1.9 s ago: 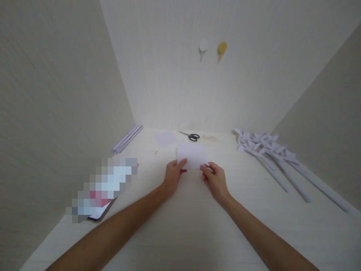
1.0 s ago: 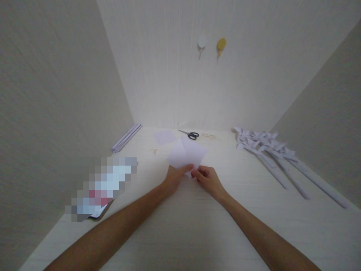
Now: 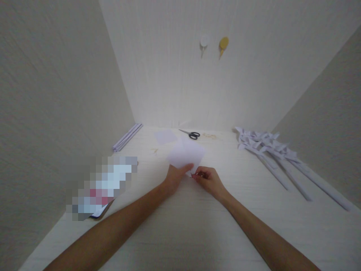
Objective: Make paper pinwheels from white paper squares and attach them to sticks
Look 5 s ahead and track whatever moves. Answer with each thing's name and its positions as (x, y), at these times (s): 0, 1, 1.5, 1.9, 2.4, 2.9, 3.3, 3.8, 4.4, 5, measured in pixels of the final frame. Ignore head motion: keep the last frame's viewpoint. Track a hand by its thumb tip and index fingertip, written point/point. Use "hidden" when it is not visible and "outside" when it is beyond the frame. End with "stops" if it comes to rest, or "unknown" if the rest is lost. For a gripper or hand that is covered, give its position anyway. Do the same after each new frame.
left hand: (193, 164)/(190, 158) (195, 166)/(193, 160) (196, 166)/(194, 160) (187, 159)/(187, 160) (191, 160)/(192, 161) (195, 165)/(194, 159) (194, 163)/(192, 158) (192, 162)/(189, 156) (192, 162)/(191, 156) (194, 164)/(192, 156)
right hand: (193, 176)/(193, 179) (192, 175)/(196, 180) (192, 175)/(192, 179) (199, 166)/(200, 171) (206, 161)/(208, 166) (200, 164)/(202, 172) (192, 174)/(195, 178) (192, 175)/(192, 177) (193, 175)/(194, 177) (192, 174)/(195, 180)

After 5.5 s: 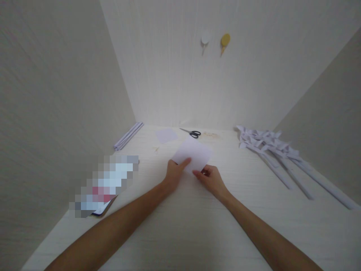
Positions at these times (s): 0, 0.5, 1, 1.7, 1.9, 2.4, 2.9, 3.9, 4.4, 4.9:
white paper square with diagonal cuts: (192, 155) (200, 156) (192, 158) (192, 158) (192, 159) (194, 160) stops
left hand: (190, 159)/(189, 157) (201, 171)/(201, 168) (192, 162)/(189, 158) (192, 161)/(190, 158) (193, 162)/(191, 160) (195, 165)/(193, 166) (194, 164)/(193, 167) stops
right hand: (194, 171)/(195, 175) (213, 158)/(215, 162) (209, 162)/(210, 163) (195, 174)/(195, 172) (198, 167)/(198, 168) (200, 165)/(200, 168) stops

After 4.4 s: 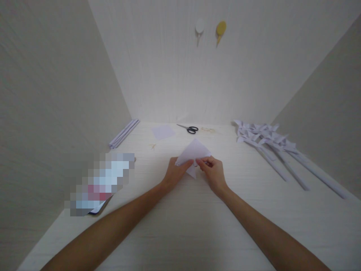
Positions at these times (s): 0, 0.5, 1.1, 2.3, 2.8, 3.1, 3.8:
white paper square with diagonal cuts: (193, 156) (193, 156) (191, 155) (194, 156) (194, 158) (194, 166) (195, 186)
left hand: (193, 160)/(192, 165) (193, 160)/(192, 165) (190, 158)/(189, 158) (193, 161)/(193, 161) (189, 157)/(189, 154) (187, 157)/(192, 156) (193, 184)/(192, 184)
right hand: (197, 159)/(197, 164) (197, 160)/(196, 164) (198, 160)/(210, 154) (196, 160)/(196, 161) (198, 160)/(197, 156) (198, 167)/(196, 161) (200, 184)/(194, 181)

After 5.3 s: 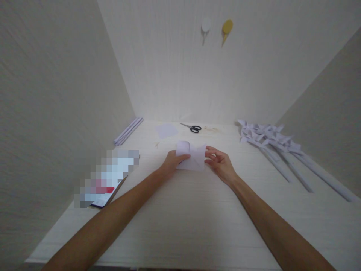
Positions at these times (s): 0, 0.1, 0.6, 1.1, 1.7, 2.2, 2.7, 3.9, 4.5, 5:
left hand: (190, 156)/(190, 154) (191, 156)/(191, 155) (192, 158)/(192, 157) (192, 158)/(190, 158) (193, 158)/(191, 158) (193, 158)/(192, 159) (194, 160)/(192, 161) stops
right hand: (205, 162)/(207, 155) (208, 160)/(211, 151) (203, 169)/(203, 165) (202, 164)/(202, 164) (202, 161)/(202, 162) (201, 159)/(200, 162) (200, 159)/(201, 161) stops

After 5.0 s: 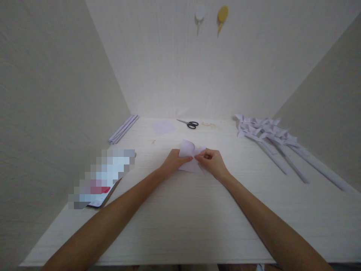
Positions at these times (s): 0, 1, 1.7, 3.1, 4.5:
white paper square with diagonal cuts: (192, 157) (194, 155) (195, 168) (197, 175) (192, 155)
left hand: (192, 158)/(190, 159) (193, 155)/(192, 156) (193, 156)/(194, 160) (195, 173)/(194, 174) (192, 154)/(192, 156)
right hand: (195, 156)/(198, 159) (197, 154)/(207, 145) (200, 165)/(202, 150) (198, 173)/(197, 156) (198, 156)/(198, 158)

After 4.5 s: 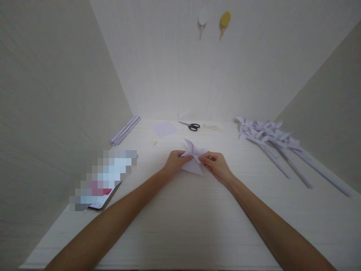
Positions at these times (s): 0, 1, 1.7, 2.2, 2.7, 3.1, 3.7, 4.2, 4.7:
white paper square with diagonal cuts: (194, 157) (196, 158) (196, 158) (195, 159) (195, 158) (196, 158) (197, 159) (200, 174) (201, 177)
left hand: (193, 157)/(194, 158) (194, 158)/(195, 160) (194, 158)/(195, 160) (194, 159)/(194, 160) (194, 158)/(195, 159) (195, 158)/(196, 158) (197, 159)/(197, 160) (198, 166)/(197, 172) (197, 174)/(196, 178)
right hand: (199, 158)/(200, 160) (197, 157)/(200, 160) (197, 157)/(199, 160) (197, 157)/(199, 160) (197, 157)/(199, 159) (199, 157)/(210, 148) (199, 157)/(210, 147) (202, 172)/(200, 153) (201, 173)/(199, 153)

